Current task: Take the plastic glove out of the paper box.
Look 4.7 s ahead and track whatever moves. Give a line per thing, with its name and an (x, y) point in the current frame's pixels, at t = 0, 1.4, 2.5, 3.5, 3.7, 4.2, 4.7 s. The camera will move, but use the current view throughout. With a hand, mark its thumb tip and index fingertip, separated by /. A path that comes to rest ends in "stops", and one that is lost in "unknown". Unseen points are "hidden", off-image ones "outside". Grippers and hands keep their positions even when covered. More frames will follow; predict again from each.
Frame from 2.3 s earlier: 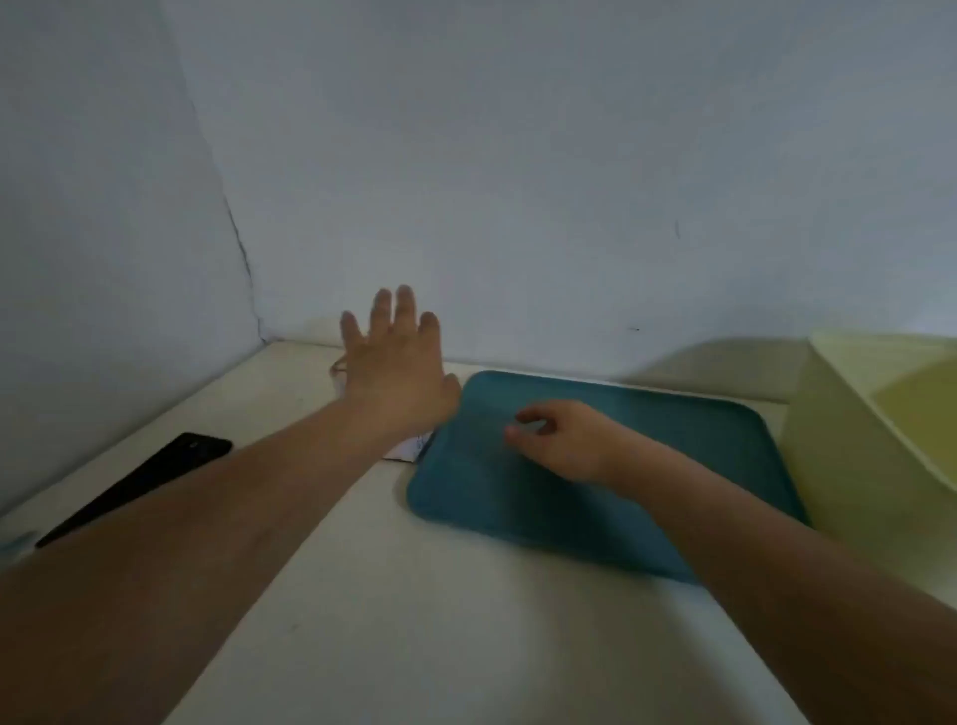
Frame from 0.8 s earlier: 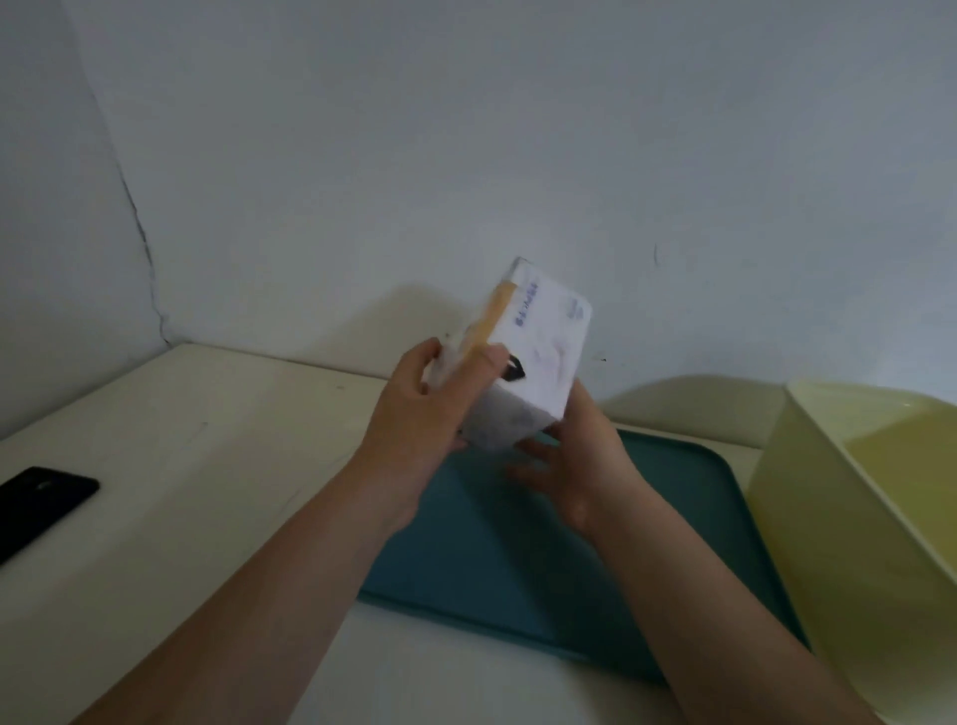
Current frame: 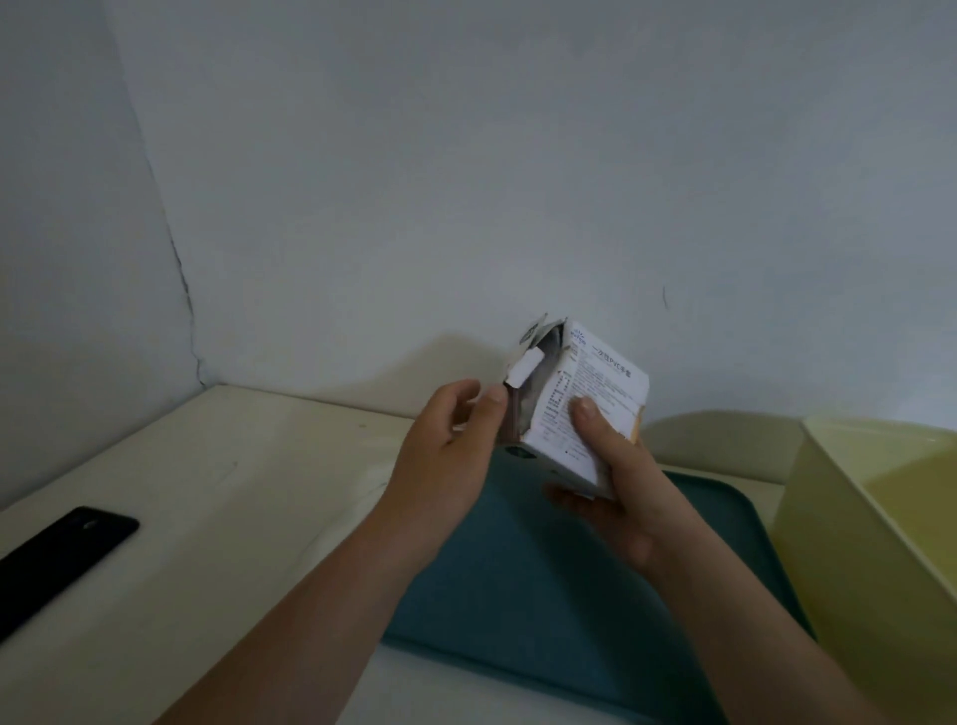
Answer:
white paper glove box: (576, 404) (557, 424) (559, 439) (718, 380) (725, 376) (729, 393) (726, 400)
bunch of clear plastic gloves: hidden (491, 417) (501, 451) (556, 496) (588, 520) (577, 556) (577, 556)
left hand: (495, 385)/(496, 383) (521, 463)/(490, 367) (546, 483)/(536, 484) (537, 501)/(551, 411) (595, 429)/(566, 346) (628, 433)/(631, 424) (702, 448)/(706, 355)
right hand: (565, 411)/(562, 401) (567, 436)/(565, 403) (581, 410)/(566, 417) (762, 324)/(790, 326) (772, 323)/(762, 333) (782, 343)/(720, 370) (776, 342)/(696, 373)

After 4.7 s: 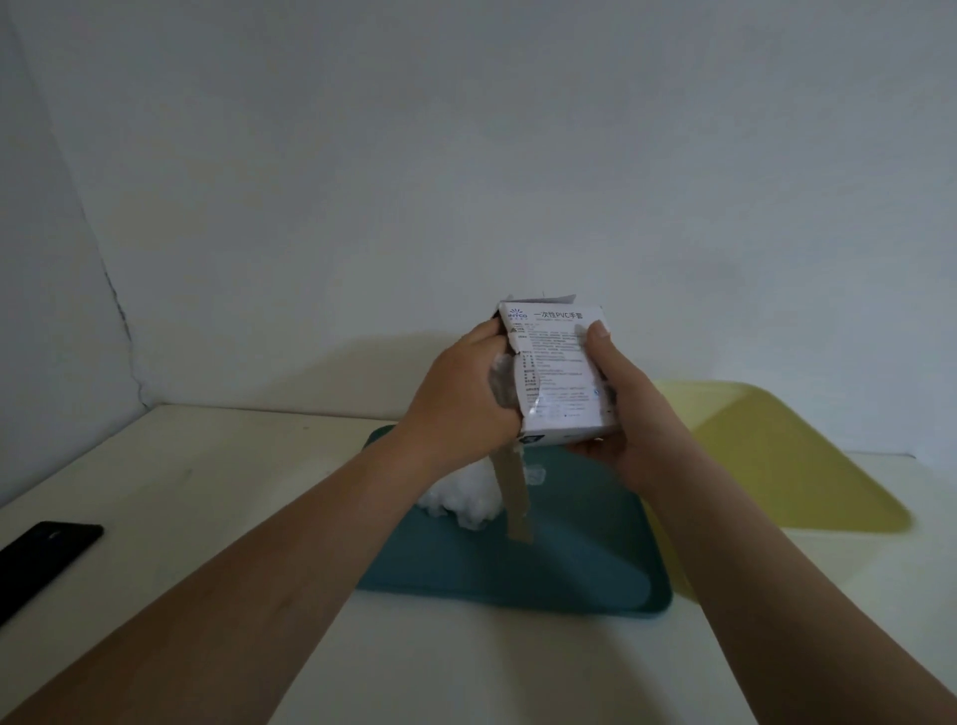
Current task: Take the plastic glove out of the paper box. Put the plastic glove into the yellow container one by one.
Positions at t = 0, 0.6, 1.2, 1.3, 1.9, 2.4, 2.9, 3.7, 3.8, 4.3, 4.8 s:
white paper glove box: (556, 371) (548, 393) (574, 356) (582, 340) (616, 278) (529, 289) (404, 338) (282, 434) stops
bunch of clear plastic gloves: (467, 492) (467, 492) (506, 437) (508, 469) (560, 456) (497, 470) (497, 470) (484, 446) (483, 440) (495, 416) (491, 399)
left hand: (547, 405)/(546, 342) (540, 419)/(535, 420) (532, 422)/(522, 407) (518, 464)/(508, 459) (582, 482)/(529, 379) (454, 302)/(446, 289) (388, 381)/(356, 367) (457, 476)/(445, 432) (483, 488)/(473, 446) (487, 423)/(478, 444) (434, 365)/(444, 380)
right hand: (587, 330)/(551, 355) (573, 338)/(544, 362) (591, 309)/(590, 321) (597, 288)/(608, 288) (687, 261)/(623, 282) (597, 297)/(539, 303) (450, 374)/(451, 373) (480, 450)/(503, 399) (484, 450)/(504, 403) (508, 427)/(523, 364) (493, 433)/(520, 457)

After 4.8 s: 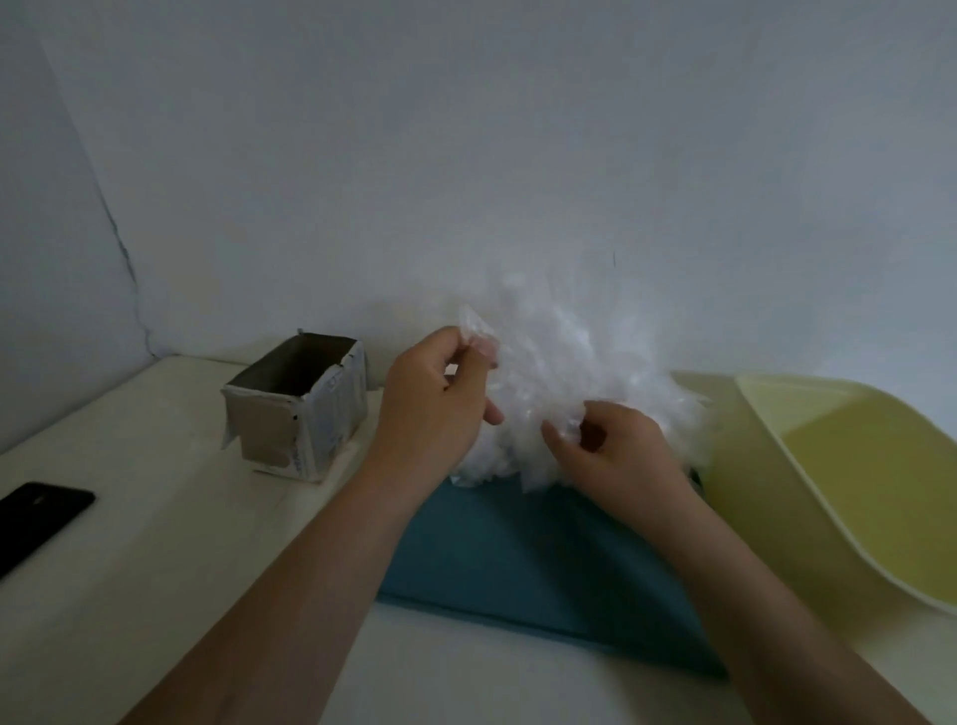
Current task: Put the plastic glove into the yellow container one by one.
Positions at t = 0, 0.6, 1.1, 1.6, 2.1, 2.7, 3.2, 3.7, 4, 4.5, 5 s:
bunch of clear plastic gloves: (556, 389) (550, 415) (556, 440) (559, 448) (546, 455) (584, 568) stops
clear plastic glove: hidden hidden hidden hidden (450, 343) (466, 336) (543, 463) (524, 407) (527, 399) (561, 428) (593, 414)
left hand: (481, 337)/(492, 357) (564, 494)/(539, 489) (526, 401)/(513, 371) (515, 406)/(497, 429) (466, 330)/(444, 344) (472, 340)/(486, 328) (502, 387)/(514, 362) (461, 351)/(469, 352) (447, 330)/(458, 333) (507, 354)/(514, 366) (455, 397)/(443, 438)
right hand: (546, 425)/(579, 458) (596, 364)/(553, 388) (574, 410)/(564, 403) (563, 408)/(575, 378) (548, 432)/(569, 374) (501, 448)/(507, 414) (575, 367)/(532, 399) (591, 373)/(596, 406) (616, 347)/(604, 355) (604, 368)/(590, 380) (640, 350)/(619, 349)

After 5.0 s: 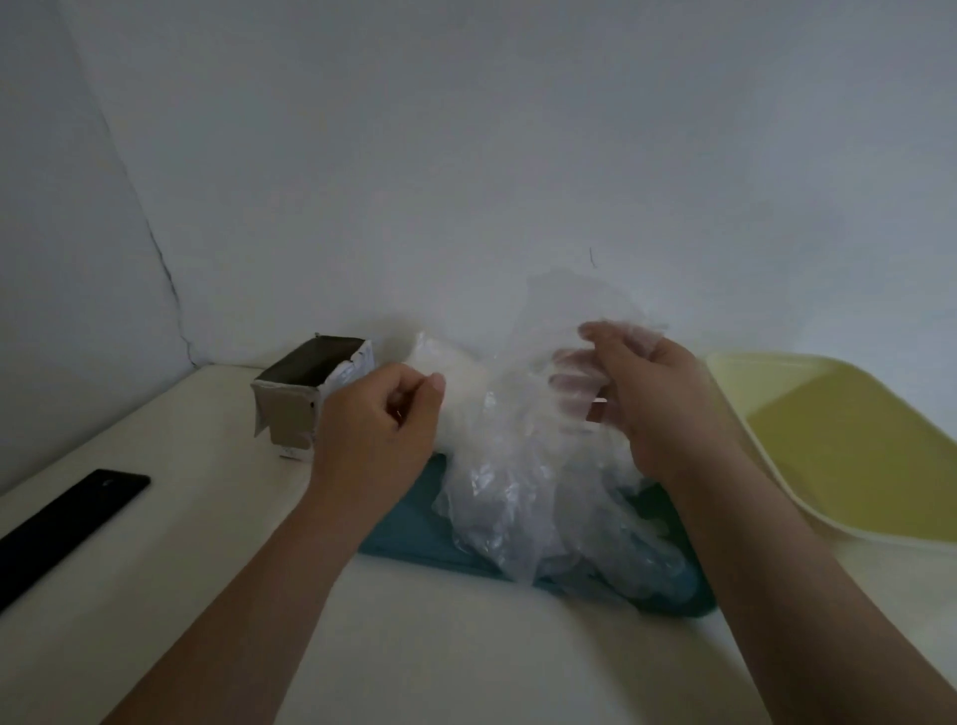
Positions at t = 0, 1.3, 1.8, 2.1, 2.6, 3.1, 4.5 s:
clear plastic glove: (561, 389) (560, 372) (593, 375) (529, 478) (450, 438) (460, 498) (496, 450)
left hand: (438, 376)/(431, 413) (513, 405)/(510, 408) (485, 510)/(414, 536) (468, 524)/(445, 545) (404, 364)/(412, 354) (494, 457)/(502, 397) (505, 368)/(482, 343)
right hand: (597, 330)/(581, 331) (606, 297)/(576, 295) (650, 290)/(618, 288) (586, 390)/(559, 399) (619, 346)/(607, 364) (512, 350)/(493, 395) (535, 387)/(504, 405)

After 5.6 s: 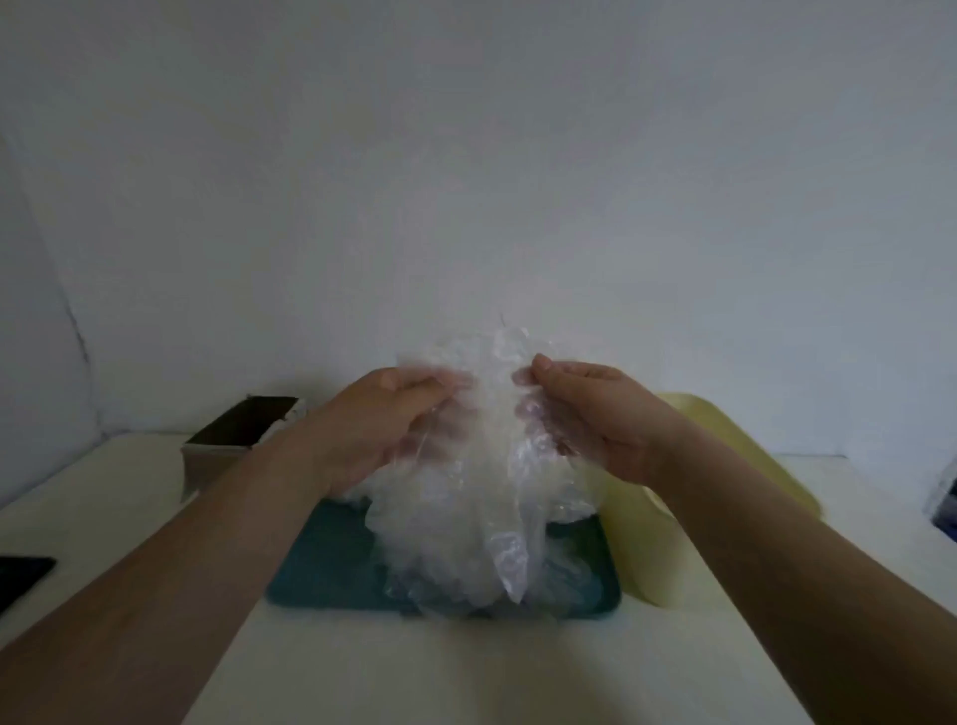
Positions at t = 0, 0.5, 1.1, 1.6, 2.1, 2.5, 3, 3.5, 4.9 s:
clear plastic glove: (493, 441) (605, 395) (663, 444) (646, 423) hidden hidden hidden hidden hidden
clear plastic glove: hidden hidden hidden hidden hidden hidden (421, 513) (420, 518) (395, 486)
left hand: (451, 377)/(473, 384) (549, 349)/(573, 355) (646, 415)/(646, 404) (637, 378)/(630, 357) (550, 420)/(560, 419) (442, 526)/(401, 519) (398, 463)/(392, 464) (394, 414)/(392, 393) (343, 401)/(354, 404)
right hand: (536, 364)/(516, 383) (694, 369)/(697, 395) (726, 397)/(715, 359) (641, 462)/(637, 433) (638, 418)/(625, 421) (458, 509)/(465, 491) (435, 481)/(446, 462) (419, 431)/(434, 444) (452, 404)/(465, 426)

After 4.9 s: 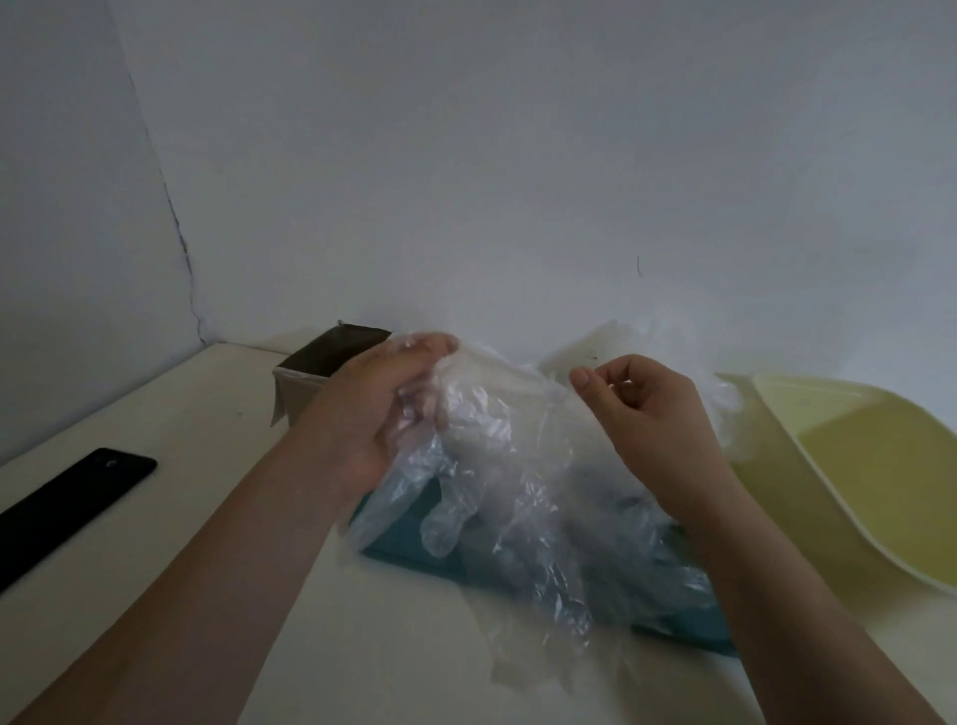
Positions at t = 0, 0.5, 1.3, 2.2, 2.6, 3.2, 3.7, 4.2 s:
clear plastic glove: (501, 456) (523, 467) (559, 457) (594, 468) (590, 534) (546, 532) (549, 441) (609, 461)
left hand: (452, 346)/(462, 351) (488, 391)/(498, 382) (424, 434)/(432, 447) (490, 546)/(415, 536) (482, 513)/(441, 515) (455, 505)/(445, 493) (458, 367)/(466, 347) (529, 305)/(545, 344)
right hand: (579, 367)/(590, 396) (562, 416)/(545, 428) (655, 340)/(629, 357) (636, 364)/(606, 389) (581, 423)/(571, 466) (575, 420)/(594, 463) (633, 393)/(573, 390) (681, 380)/(649, 398)

